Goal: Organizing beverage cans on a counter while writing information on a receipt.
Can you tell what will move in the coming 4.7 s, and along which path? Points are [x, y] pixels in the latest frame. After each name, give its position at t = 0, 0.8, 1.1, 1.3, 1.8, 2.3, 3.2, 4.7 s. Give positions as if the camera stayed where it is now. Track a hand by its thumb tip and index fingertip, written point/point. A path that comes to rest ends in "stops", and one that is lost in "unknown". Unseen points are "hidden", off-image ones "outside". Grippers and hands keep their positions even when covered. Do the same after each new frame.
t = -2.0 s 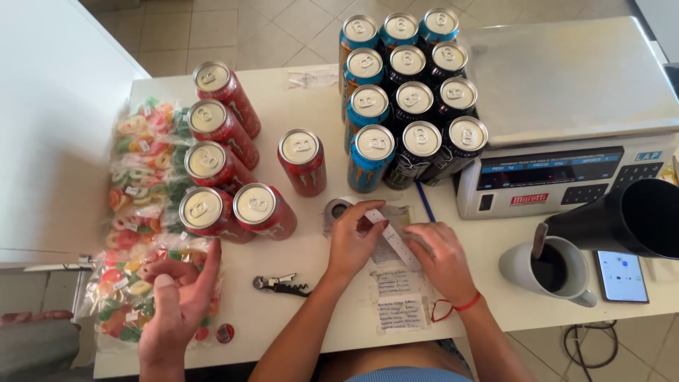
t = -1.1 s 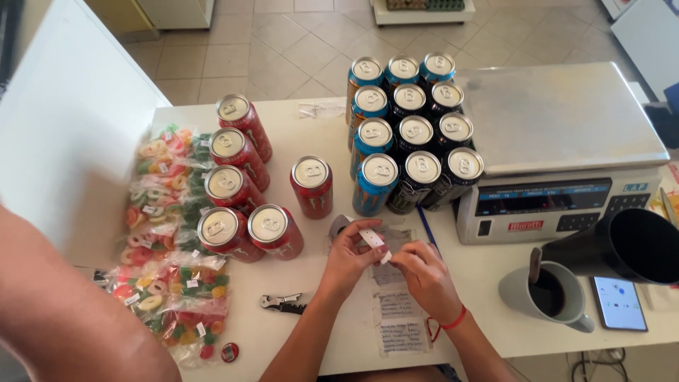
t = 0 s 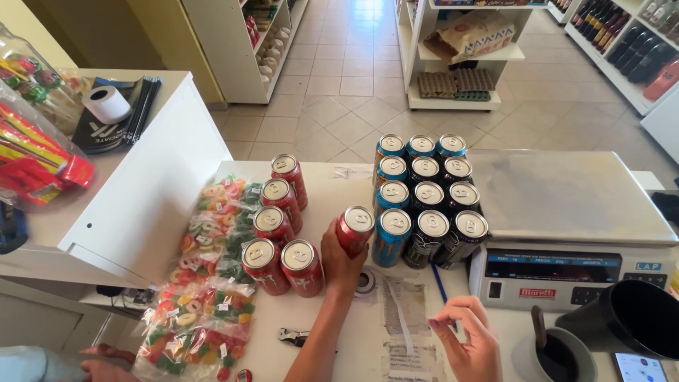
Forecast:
red energy drink can: [354, 230] [385, 229] [387, 232] [385, 232] [397, 235] [323, 223] [308, 227] [307, 233]
left hand: [367, 250]/[335, 220] [407, 257]/[376, 217] [409, 260]/[377, 214] [407, 264]/[380, 225] [397, 276]/[382, 212] [307, 268]/[293, 223] [309, 267]/[295, 224] [402, 249]/[391, 204]
right hand: [434, 320]/[436, 323] [399, 257]/[406, 258] [380, 255]/[419, 249] [393, 255]/[428, 231] [378, 252]/[393, 198] [309, 234]/[321, 202] [297, 231]/[298, 209] [401, 307]/[403, 307]

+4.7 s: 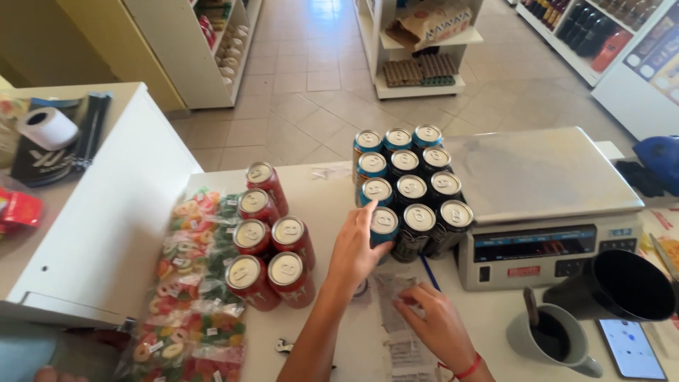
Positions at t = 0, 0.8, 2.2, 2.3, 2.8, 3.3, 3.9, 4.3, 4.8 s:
blue ballpoint pen: [431, 274] [431, 274] [431, 274] [431, 274] [433, 278] [448, 276] [440, 317] stops
left hand: [392, 245]/[376, 200] [386, 256]/[367, 216] [410, 306]/[402, 286] [406, 302]/[401, 286] [399, 303]/[397, 290] [396, 306]/[392, 290] stops
right hand: [397, 303]/[399, 303] [410, 324]/[417, 324] [421, 336]/[424, 335] [423, 337]/[427, 338] [440, 308]/[453, 311] [451, 317]/[446, 309] [405, 316]/[412, 321] stops

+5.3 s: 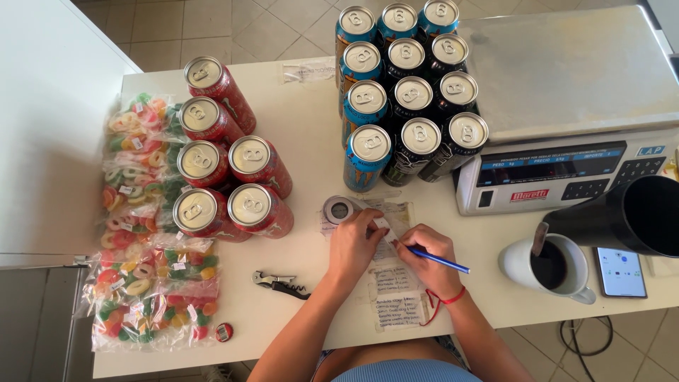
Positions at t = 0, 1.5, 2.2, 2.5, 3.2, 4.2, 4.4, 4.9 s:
blue ballpoint pen: [438, 260] [438, 259] [447, 259] [435, 227] [443, 248] stops
left hand: [384, 231]/[381, 216] [384, 231]/[380, 216] [384, 231]/[381, 216] [387, 231]/[385, 213] [387, 229]/[379, 210] [383, 215]/[359, 194] [376, 191]/[331, 148] [374, 180]/[346, 147]
right hand: [395, 243]/[402, 249] [396, 239]/[406, 247] [404, 238]/[409, 249] [433, 243]/[447, 249] [400, 244]/[393, 236] [418, 238]/[417, 233] [384, 197]/[386, 195] [365, 175]/[376, 179]

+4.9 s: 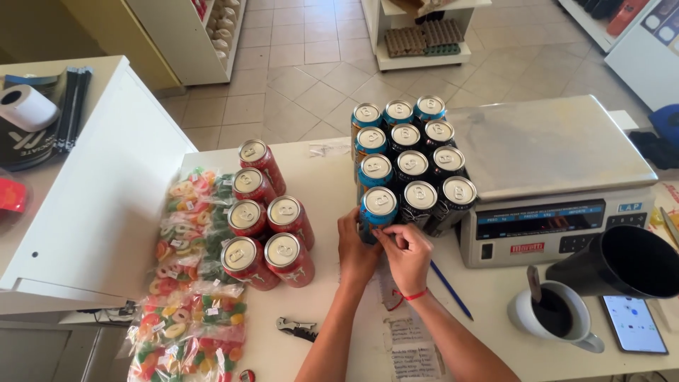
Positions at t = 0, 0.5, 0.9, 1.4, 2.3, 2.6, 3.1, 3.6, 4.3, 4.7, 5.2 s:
blue energy drink can: [378, 213] [379, 215] [376, 214] [344, 212] [288, 179] [285, 179] [288, 187] stops
blue energy drink can: [375, 173] [375, 173] [375, 173] [375, 173] [375, 173] [375, 173] [375, 173] [366, 190] [357, 206] stops
left hand: [384, 236]/[360, 208] [386, 239]/[361, 211] [386, 242]/[358, 210] [365, 230]/[335, 209] [356, 266]/[345, 250] [362, 269]/[355, 251] [365, 270]/[364, 255] [367, 273]/[369, 266] [376, 275]/[377, 274] [398, 283]/[398, 275] [394, 282]/[395, 270]
right hand: [376, 230]/[385, 233] [379, 232]/[395, 236] [398, 232]/[410, 232] [346, 230]/[344, 187] [273, 193]/[276, 169] [270, 196]/[274, 174] [295, 179]/[310, 151] [364, 195]/[374, 166] [359, 219]/[345, 179] [419, 291]/[419, 289] [404, 301]/[407, 294]

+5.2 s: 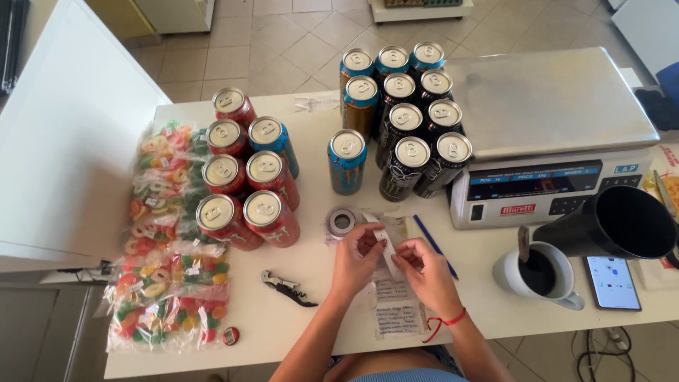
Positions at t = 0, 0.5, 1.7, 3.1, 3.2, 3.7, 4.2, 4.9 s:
right hand: [393, 260]/[396, 253] [408, 266]/[413, 265] [395, 247]/[396, 239] [392, 246]/[400, 252] stops

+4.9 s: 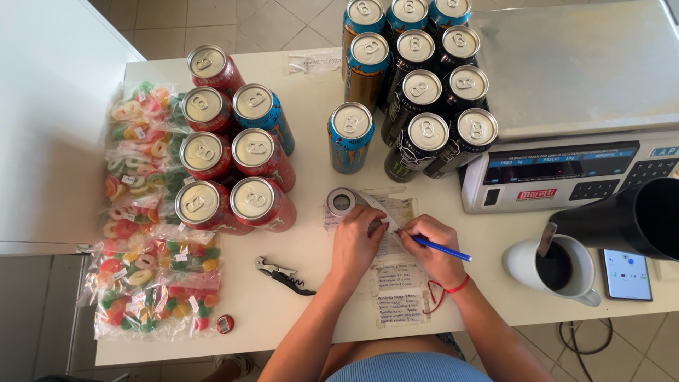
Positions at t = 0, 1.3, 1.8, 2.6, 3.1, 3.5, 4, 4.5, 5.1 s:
blue ballpoint pen: [440, 248] [444, 245] [433, 223] [430, 228] stops
left hand: [384, 225]/[384, 218] [384, 225]/[384, 217] [385, 224]/[384, 212] [380, 220]/[374, 205] [379, 220]/[374, 206] [380, 221]/[374, 207] [378, 218]/[372, 207] [366, 202]/[348, 202] [372, 162]/[332, 127]
right hand: [400, 232]/[406, 238] [404, 229]/[411, 236] [428, 238]/[442, 240] [398, 235]/[394, 228] [397, 234]/[394, 236] [397, 235]/[393, 233] [406, 237]/[404, 243] [425, 242]/[426, 245] [413, 194]/[409, 198]

